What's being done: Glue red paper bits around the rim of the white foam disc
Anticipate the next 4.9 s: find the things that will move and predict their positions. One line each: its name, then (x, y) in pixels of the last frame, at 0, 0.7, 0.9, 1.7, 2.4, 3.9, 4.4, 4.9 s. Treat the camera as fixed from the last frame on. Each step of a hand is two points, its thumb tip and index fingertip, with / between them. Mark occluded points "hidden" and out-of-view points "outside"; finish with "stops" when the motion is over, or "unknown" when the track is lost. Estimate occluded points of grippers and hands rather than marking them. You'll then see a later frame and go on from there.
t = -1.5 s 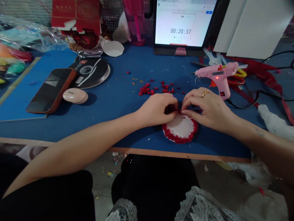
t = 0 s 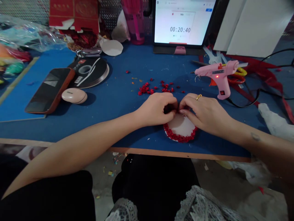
left hand: (173, 111)/(175, 113) (173, 112)/(175, 113) (173, 112)/(175, 113) (172, 113)/(175, 113) (172, 113)/(176, 113) (175, 106)/(175, 108) (175, 108)/(175, 109) (177, 106)/(175, 109)
right hand: (182, 109)/(182, 110) (182, 109)/(182, 110) (182, 110)/(182, 110) (183, 111)/(182, 111) (183, 110)/(182, 111) (192, 103)/(191, 105) (187, 114)/(186, 115) (205, 97)/(204, 100)

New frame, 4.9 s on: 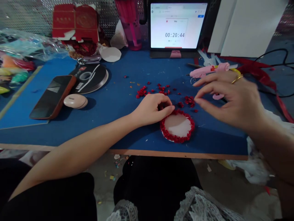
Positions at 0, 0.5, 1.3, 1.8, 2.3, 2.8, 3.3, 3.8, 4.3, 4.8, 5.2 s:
pink hot glue gun: (212, 72) (212, 72) (212, 72) (212, 72) (212, 72) (212, 72) (211, 75) (229, 76) (219, 84) stops
red paper bit: hidden hidden (194, 99) (186, 108) (184, 110) (174, 99) (170, 94) stops
left hand: (173, 108)/(171, 110) (168, 94)/(164, 97) (169, 91)/(170, 88) (179, 108)/(186, 109) (178, 112)/(181, 115) (171, 99)/(172, 102) (166, 95)/(168, 97) stops
right hand: (198, 99)/(198, 101) (204, 104)/(209, 103) (192, 101)/(196, 103) (184, 110)/(189, 114) (182, 112)/(190, 116) (210, 99)/(220, 109) (203, 94)/(215, 91) (215, 93)/(211, 95) (208, 101)/(210, 103) stops

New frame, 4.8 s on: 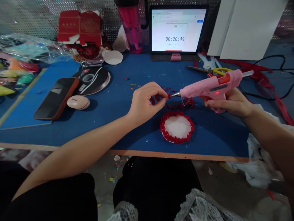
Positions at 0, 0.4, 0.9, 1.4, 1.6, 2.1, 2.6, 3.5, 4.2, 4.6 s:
pink hot glue gun: (216, 87) (217, 86) (216, 87) (215, 78) stops
red paper bit: (169, 96) (169, 96) (170, 96) (174, 106) (175, 110) (180, 115) (181, 117) (176, 113) stops
left hand: (164, 98)/(168, 99) (164, 98)/(168, 100) (166, 97)/(169, 99) (168, 107)/(171, 112) (169, 108)/(171, 116) (176, 122)/(173, 125) (177, 127)/(177, 123) (171, 110)/(172, 113) stops
right hand: (207, 103)/(209, 104) (206, 103)/(209, 104) (207, 103)/(208, 104) (206, 90)/(219, 92) (205, 90)/(218, 89) (190, 111)/(187, 111) (182, 119)/(182, 118) (182, 115)/(183, 115) (180, 113)/(183, 114) (182, 115)/(181, 114)

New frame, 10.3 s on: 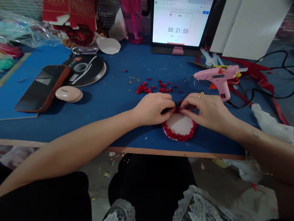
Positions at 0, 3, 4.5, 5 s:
red paper bit: hidden hidden (188, 101) (177, 91)
left hand: (172, 109)/(173, 113) (171, 87)/(173, 87) (187, 105)/(185, 104) (177, 93)/(177, 94)
right hand: (183, 109)/(183, 109) (273, 205)/(265, 197) (191, 104)/(194, 105) (255, 65)/(238, 89)

